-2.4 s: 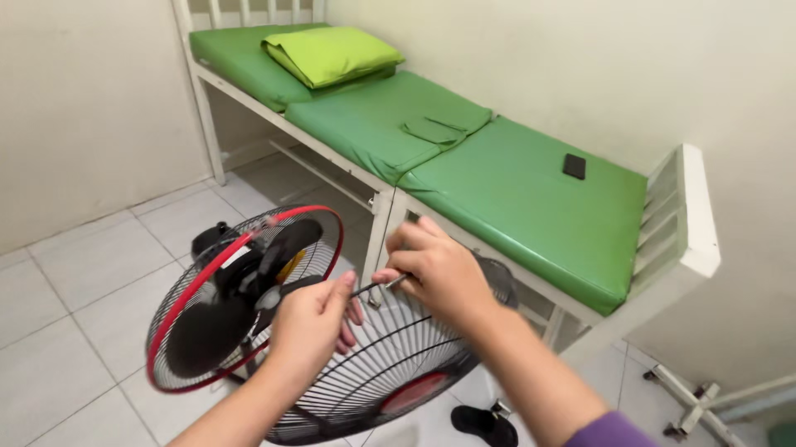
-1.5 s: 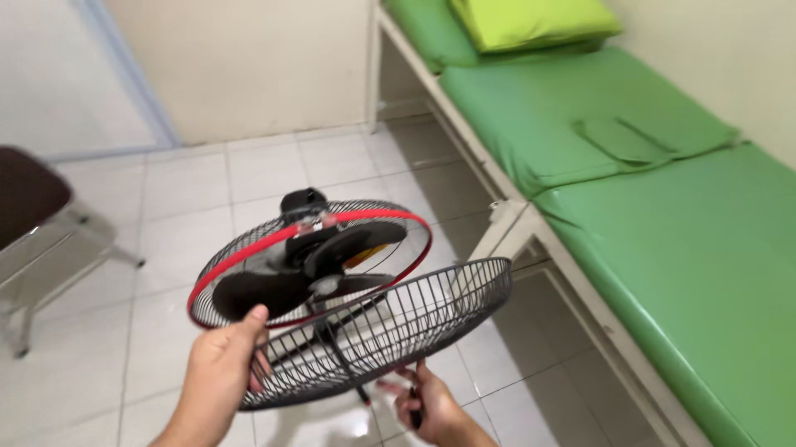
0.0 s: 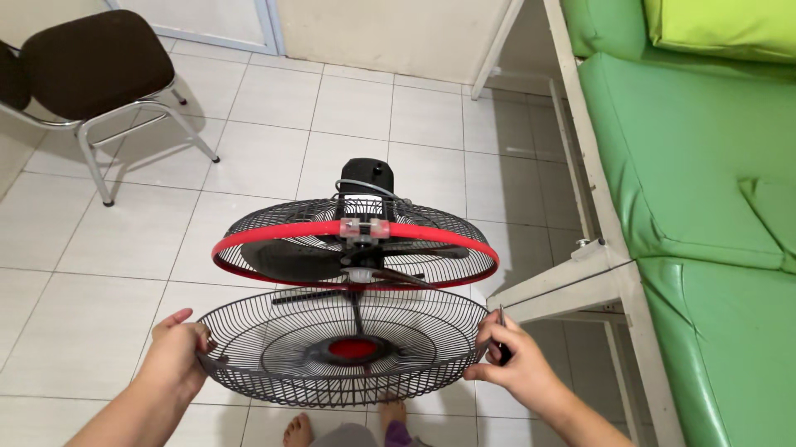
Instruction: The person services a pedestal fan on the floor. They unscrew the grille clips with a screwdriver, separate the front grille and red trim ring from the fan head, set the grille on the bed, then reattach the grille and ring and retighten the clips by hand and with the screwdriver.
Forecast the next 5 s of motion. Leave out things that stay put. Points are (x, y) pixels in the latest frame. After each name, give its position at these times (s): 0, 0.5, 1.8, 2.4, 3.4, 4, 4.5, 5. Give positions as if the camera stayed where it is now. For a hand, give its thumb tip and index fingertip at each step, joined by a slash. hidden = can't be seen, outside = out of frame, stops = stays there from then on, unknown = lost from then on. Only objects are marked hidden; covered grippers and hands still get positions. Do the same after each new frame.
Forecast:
black wire front grille with red hub: (346, 348) (341, 329) (351, 320) (357, 294) (376, 283) (376, 282) (386, 274) (378, 265)
black-handled screwdriver: (502, 340) (494, 320) (500, 312) (504, 299) (512, 297) (513, 295) (494, 335) (376, 340)
red trim ring: (356, 256) (356, 256) (356, 256) (356, 256) (356, 256) (380, 263) (390, 252) (385, 248)
left hand: (205, 340)/(190, 308) (209, 302)/(208, 296) (217, 286)/(214, 282) (196, 277)/(204, 275) (325, 290)/(307, 250) (366, 283)/(360, 251) (383, 266)/(374, 244) (382, 255)/(375, 229)
right hand: (465, 381)/(483, 353) (459, 349)/(475, 329) (465, 332)/(482, 323) (469, 308)/(481, 304) (481, 296)/(486, 292) (485, 290)/(488, 280) (509, 300)/(526, 300) (408, 298)/(376, 295)

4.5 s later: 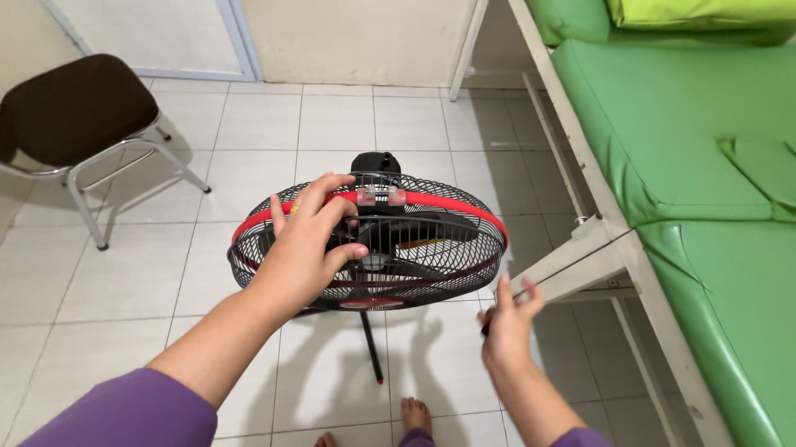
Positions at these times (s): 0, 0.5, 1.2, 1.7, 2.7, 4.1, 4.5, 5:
black wire front grille with red hub: (367, 261) (362, 257) (366, 250) (370, 251) (369, 250) (364, 243) stops
black-handled screwdriver: (493, 318) (370, 339) (370, 318) (374, 317) (373, 319) (371, 309) stops
red trim ring: (371, 240) (363, 237) (364, 231) (374, 231) (368, 230) (365, 221) stops
left hand: (364, 253)/(350, 231) (361, 241)/(350, 214) (367, 239)/(358, 198) (375, 245)/(370, 187) (395, 194)/(395, 184) (359, 206)/(357, 166) (366, 198)/(359, 182) (349, 202)/(351, 173)
right hand: (503, 279)/(520, 278) (399, 291)/(366, 293) (410, 284)/(381, 282) (414, 285)/(382, 282) (405, 286)/(374, 288) (404, 283)/(375, 284) (403, 283)/(373, 282) (405, 280)/(371, 278)

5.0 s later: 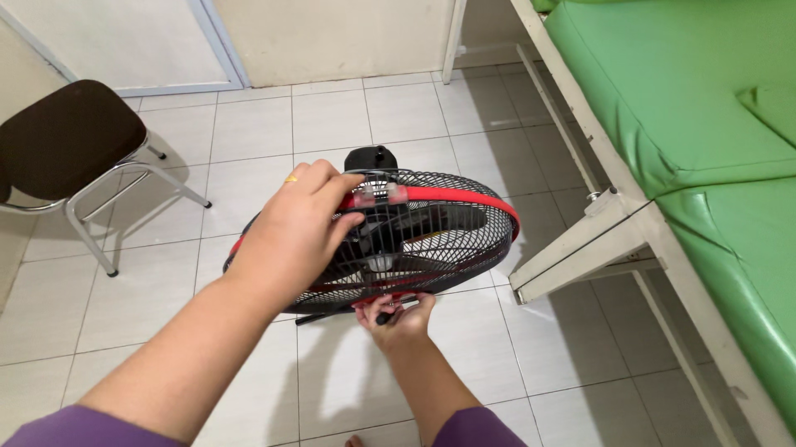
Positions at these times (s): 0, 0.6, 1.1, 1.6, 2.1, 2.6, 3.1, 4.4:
left hand: (357, 220)/(355, 189) (317, 215)/(308, 196) (364, 204)/(352, 189) (334, 203)/(339, 184) (251, 243)/(250, 228) (265, 252)/(254, 238) (260, 255)/(252, 242) (234, 290)/(228, 271)

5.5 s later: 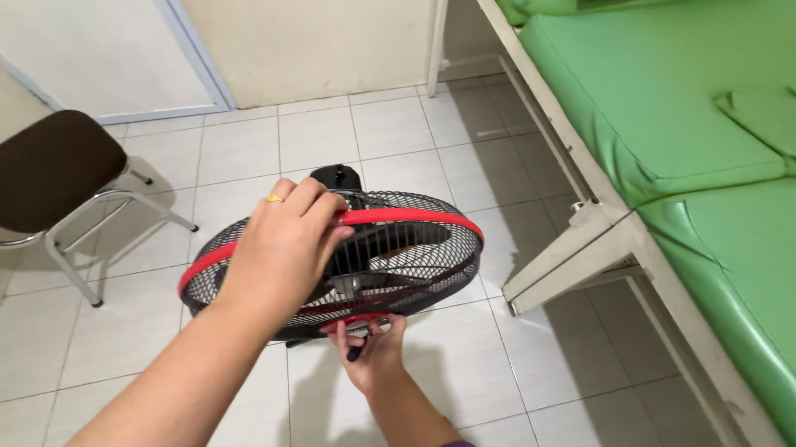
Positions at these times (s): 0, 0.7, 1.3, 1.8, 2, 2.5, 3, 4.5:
black wire front grille with red hub: (338, 276) (336, 276) (341, 278) (329, 287) (328, 297) (331, 309) (335, 306) (355, 307)
black-handled screwdriver: (358, 348) (360, 357) hidden hidden hidden hidden (402, 371) (412, 351)
red trim ring: (331, 263) (344, 258) (342, 260) (334, 263) (335, 268) (337, 274) (341, 263) (362, 256)
black pedestal fan: (343, 246) (341, 248) (342, 248) (331, 253) (331, 260) (337, 267) (340, 262) (358, 259)
left hand: (351, 229)/(341, 210) (331, 237)/(323, 221) (310, 236)/(306, 218) (309, 254)/(301, 234) (296, 269)/(293, 246) (302, 275)/(301, 259) (313, 262)/(310, 250) (347, 270)/(354, 247)
right hand: (388, 308)/(363, 313) (382, 314)/(363, 323) (436, 303)/(466, 265) (435, 312)/(451, 279) (429, 329)/(449, 295) (431, 343)/(456, 313) (421, 322)/(397, 326) (428, 304)/(416, 306)

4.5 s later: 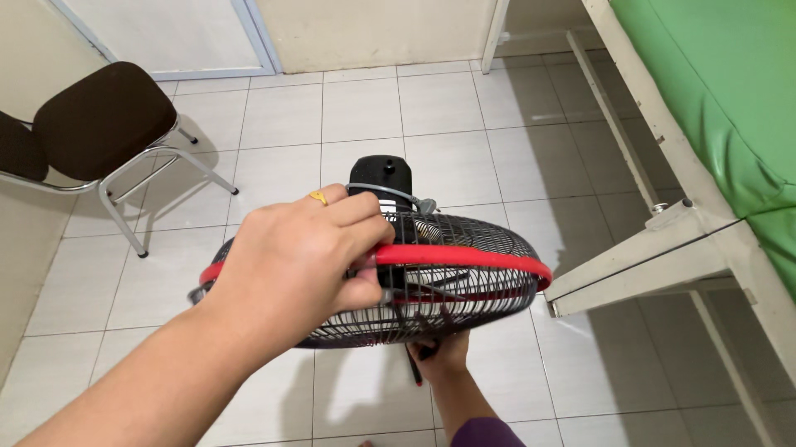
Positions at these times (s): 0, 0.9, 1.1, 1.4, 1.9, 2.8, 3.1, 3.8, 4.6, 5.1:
black wire front grille with red hub: (371, 304) (363, 305) (362, 298) (371, 289) (386, 272) (411, 313) (430, 342) (415, 381) (417, 316) (444, 305)
black-handled screwdriver: (428, 351) (421, 364) (452, 367) (549, 377) (525, 363) (490, 342) (529, 399) (572, 422) (580, 332) (608, 311)
red trim ring: (376, 276) (368, 276) (367, 269) (377, 260) (391, 250) (427, 195) stops
black pedestal fan: (378, 253) (378, 253) (378, 249) (389, 241) (400, 234) (430, 187) stops
left hand: (362, 272)/(372, 247) (355, 271)/(362, 247) (360, 268)/(364, 239) (381, 256)/(382, 227) (397, 237)/(402, 212) (290, 246)/(254, 210) (309, 351)/(340, 360) (285, 367)/(293, 370) (280, 313)/(304, 315) (308, 290)/(341, 297)
right hand: (451, 303)/(437, 305) (439, 321)/(423, 323) (477, 314)/(489, 308) (452, 300)/(473, 266) (435, 285)/(444, 251) (501, 331)/(489, 320) (536, 381)/(523, 369) outside/(561, 436) (576, 356)/(579, 338) (608, 333)/(596, 318)

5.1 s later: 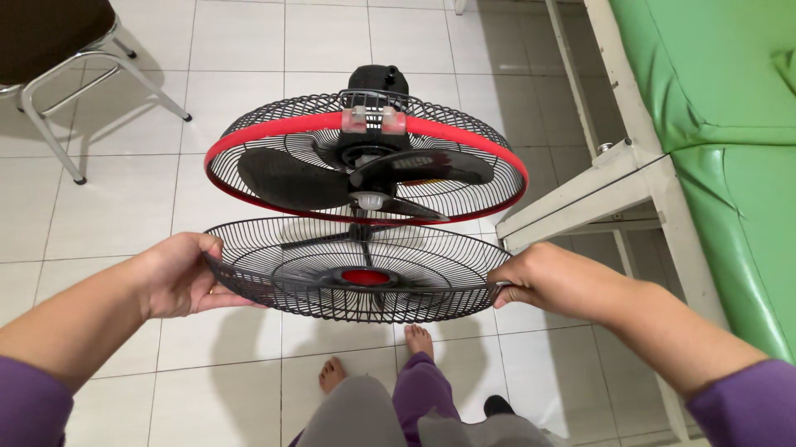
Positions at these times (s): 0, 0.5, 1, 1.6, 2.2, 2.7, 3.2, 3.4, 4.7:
black wire front grille with red hub: (361, 276) (343, 284) (342, 281) (341, 258) (334, 221) (333, 198) (338, 200) (336, 199) (317, 193)
black-handled screwdriver: (502, 284) (489, 293) (485, 290) (494, 257) hidden hidden hidden hidden hidden
red trim ring: (366, 169) (366, 169) (366, 169) (366, 169) (366, 169) (366, 169) (366, 169) (328, 177) (307, 168)
left hand: (224, 258)/(262, 264) (203, 267)/(245, 275) (200, 268)/(241, 273) (208, 234)/(252, 247) (216, 184)/(258, 198) (267, 266)/(278, 258) (243, 239)/(324, 226) (240, 238)/(318, 220) (310, 240)/(334, 227)
right hand: (499, 304)/(493, 290) (485, 314)/(480, 303) (481, 311)/(477, 300) (486, 281)/(482, 262) (424, 251)/(447, 183) (425, 221)/(451, 158) (429, 214)/(455, 150) (425, 216)/(451, 154) (415, 211)/(437, 136)

